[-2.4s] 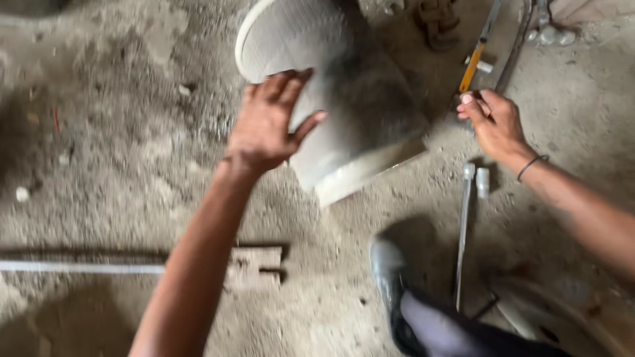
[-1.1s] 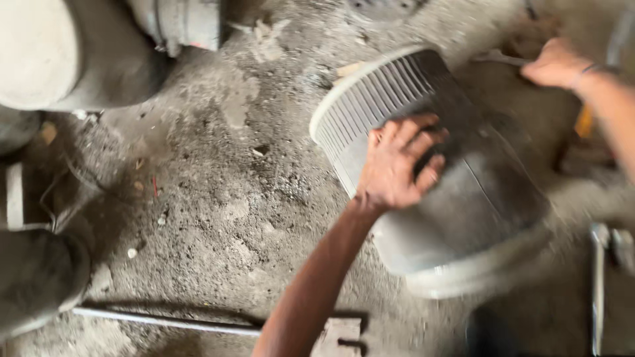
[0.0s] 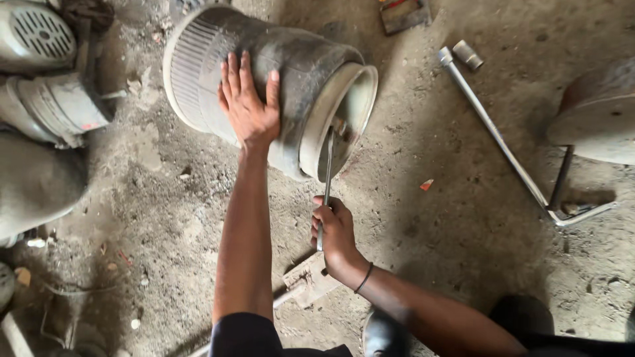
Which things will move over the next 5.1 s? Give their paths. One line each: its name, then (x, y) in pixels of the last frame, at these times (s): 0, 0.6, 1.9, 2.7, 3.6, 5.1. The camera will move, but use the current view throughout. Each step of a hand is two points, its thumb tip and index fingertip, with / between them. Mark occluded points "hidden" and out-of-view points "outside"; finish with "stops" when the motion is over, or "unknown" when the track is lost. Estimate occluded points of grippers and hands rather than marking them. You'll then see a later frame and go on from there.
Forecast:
large grey rubber air spring with metal base: (273, 91) (271, 93) (272, 86) (269, 88) (243, 87) (256, 82)
silver open-ended wrench: (326, 190) (334, 199) (311, 149) (314, 139) (351, 117) (312, 191)
left hand: (275, 74)/(244, 54) (268, 73)/(241, 50) (258, 72)/(234, 49) (297, 135)/(286, 77) (355, 100)/(302, 63) (336, 164)/(335, 142)
right hand: (315, 211)/(312, 202) (316, 219)/(324, 216) (297, 150)/(296, 134) (313, 181)/(317, 130) outside outside

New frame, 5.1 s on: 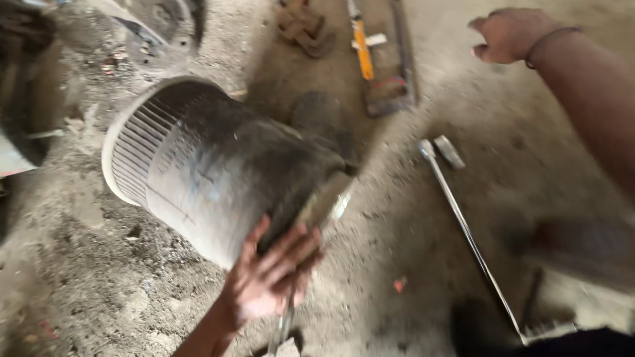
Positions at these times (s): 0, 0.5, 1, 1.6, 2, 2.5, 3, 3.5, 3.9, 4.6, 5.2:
large grey rubber air spring with metal base: (230, 178) (236, 193) (237, 192) (230, 173) (232, 168) (234, 179) (238, 184) (221, 181) (229, 186) stops
silver open-ended wrench: (288, 309) hidden hidden (277, 324) (300, 270) (289, 291) (290, 300) (301, 244) (303, 238) (299, 252) (297, 253)
metal ball-peen hammer: hidden hidden outside (458, 69) (410, 161) (410, 161) (410, 161) (452, 200) hidden hidden outside
left hand: (314, 274)/(315, 248) (308, 307)/(310, 280) (302, 291)/(305, 284) (321, 304)/(296, 274) (319, 270)/(323, 226) (296, 251)/(249, 233) (295, 252)/(239, 239) (302, 221)/(244, 213) (305, 217)/(246, 209) (297, 227)/(243, 217) (295, 229)/(245, 216)

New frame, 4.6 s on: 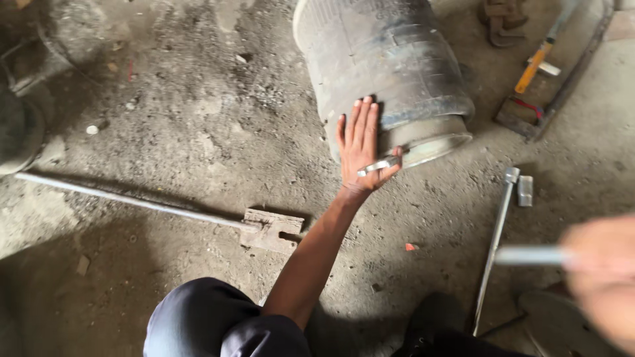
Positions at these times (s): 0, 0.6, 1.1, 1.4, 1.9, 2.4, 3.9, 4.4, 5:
large grey rubber air spring with metal base: (385, 74) (389, 74) (387, 74) (384, 70) (381, 66) (382, 68) (380, 76) (382, 84) (381, 90)
silver open-ended wrench: (380, 165) (377, 164) (368, 162) (359, 163) (358, 169) (363, 165) (386, 197) (393, 213) (402, 231)
metal ball-peen hammer: (556, 257) (568, 244) (542, 207) (378, 225) (412, 196) (449, 196) (465, 226) (449, 232) (449, 232)
left hand: (399, 145)/(373, 104) (395, 145)/(374, 104) (385, 141)/(367, 101) (384, 142)/(364, 100) (385, 140)/(365, 100) (384, 141)/(366, 100) (409, 159)/(444, 97) (414, 150)/(433, 94) (367, 215)/(375, 198)
right hand: (602, 248)/(574, 254) (579, 229)/(563, 248) (577, 222)/(541, 222) (412, 237)/(426, 241) (459, 219)/(467, 232) (443, 219)/(456, 220) (464, 251)/(467, 258) (400, 238)/(414, 238) (398, 258)/(388, 246)

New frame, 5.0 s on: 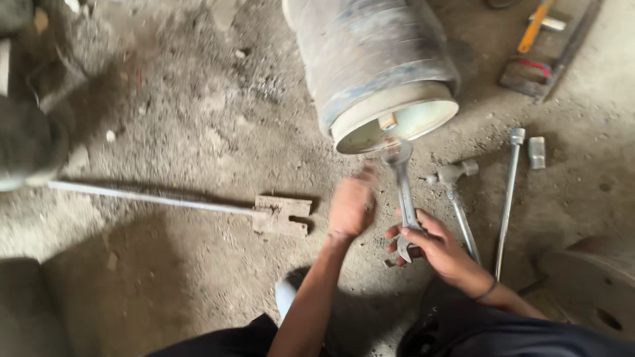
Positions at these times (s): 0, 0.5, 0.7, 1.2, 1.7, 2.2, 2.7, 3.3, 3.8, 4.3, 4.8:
silver open-ended wrench: (404, 198) (354, 160) (345, 166) (362, 150) (353, 141) (355, 139) (363, 135) (323, 149) (353, 137) (341, 142) (323, 151)
metal ball-peen hammer: (457, 203) (457, 203) (457, 203) (457, 203) (461, 212) (467, 209) (496, 180) (416, 171) (482, 136) (538, 211) (498, 118)
left hand: (372, 191)/(378, 173) (370, 151)/(371, 150) (361, 154)/(360, 152) (374, 143)/(371, 140) (370, 134)/(375, 142) (378, 127)/(377, 130) (382, 122)/(384, 127) (373, 128)/(372, 125) (383, 130)/(391, 138) (366, 118)/(373, 134) (344, 124)/(357, 141)
right hand: (406, 230)/(395, 220) (381, 226)/(363, 195) (412, 238)/(395, 211) (442, 249)/(430, 224) (462, 251)/(478, 239) (470, 242)/(481, 236) (500, 227)/(486, 235) (450, 212)/(445, 232) (458, 199)/(462, 220) (565, 179)/(530, 205) (498, 178)/(476, 201)

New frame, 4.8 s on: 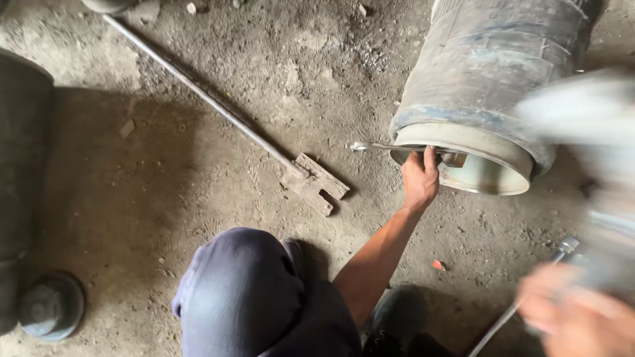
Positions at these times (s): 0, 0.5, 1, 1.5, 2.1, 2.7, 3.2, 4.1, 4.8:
silver open-ended wrench: (402, 149) (385, 163) (406, 151) (386, 156) (392, 162) (371, 164) (424, 179) (423, 149) (436, 154)
metal ball-peen hammer: (600, 223) (428, 198) (601, 247) (473, 220) (437, 283) (429, 282) (426, 280) (490, 300) (529, 289)
left hand: (434, 136)/(429, 158) (448, 145)/(439, 131) (452, 132)/(442, 142) (418, 132)/(425, 135) (423, 145)/(430, 145) (401, 156)/(408, 158) (443, 167)/(438, 161) (441, 154)/(425, 144) (448, 151)/(473, 145)
right hand: (571, 279)/(528, 285) (450, 240)/(446, 265) (542, 263)/(515, 266) (482, 276)/(471, 283) (435, 315)/(447, 322) (425, 316)/(434, 321) (420, 313)/(428, 318) (463, 328)/(449, 324) (509, 308)/(486, 298)

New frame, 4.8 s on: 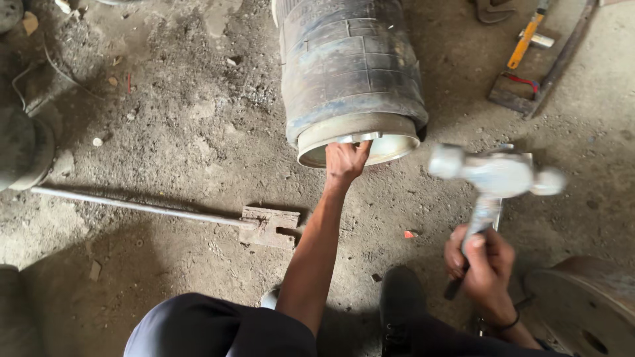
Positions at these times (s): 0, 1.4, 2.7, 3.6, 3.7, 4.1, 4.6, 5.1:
silver open-ended wrench: (352, 139) (309, 146) (326, 143) (290, 139) (303, 140) (279, 150) (310, 142) (305, 142)
metal ball-peen hammer: (486, 213) (391, 191) (501, 238) (361, 175) (400, 176) (335, 170) (447, 242) (432, 253)
left hand: (361, 130)/(375, 114) (349, 127)/(347, 120) (361, 125)/(359, 135) (341, 118)/(344, 120) (339, 116)/(347, 123) (332, 108)/(344, 107) (347, 118)/(357, 125) (342, 120)/(348, 125)
right hand: (480, 241)/(461, 241) (399, 221)/(398, 240) (504, 219)/(490, 230) (371, 202)/(375, 208) (395, 205)/(392, 209) (355, 199)/(363, 200) (455, 262)/(469, 256) (420, 232)/(429, 215)

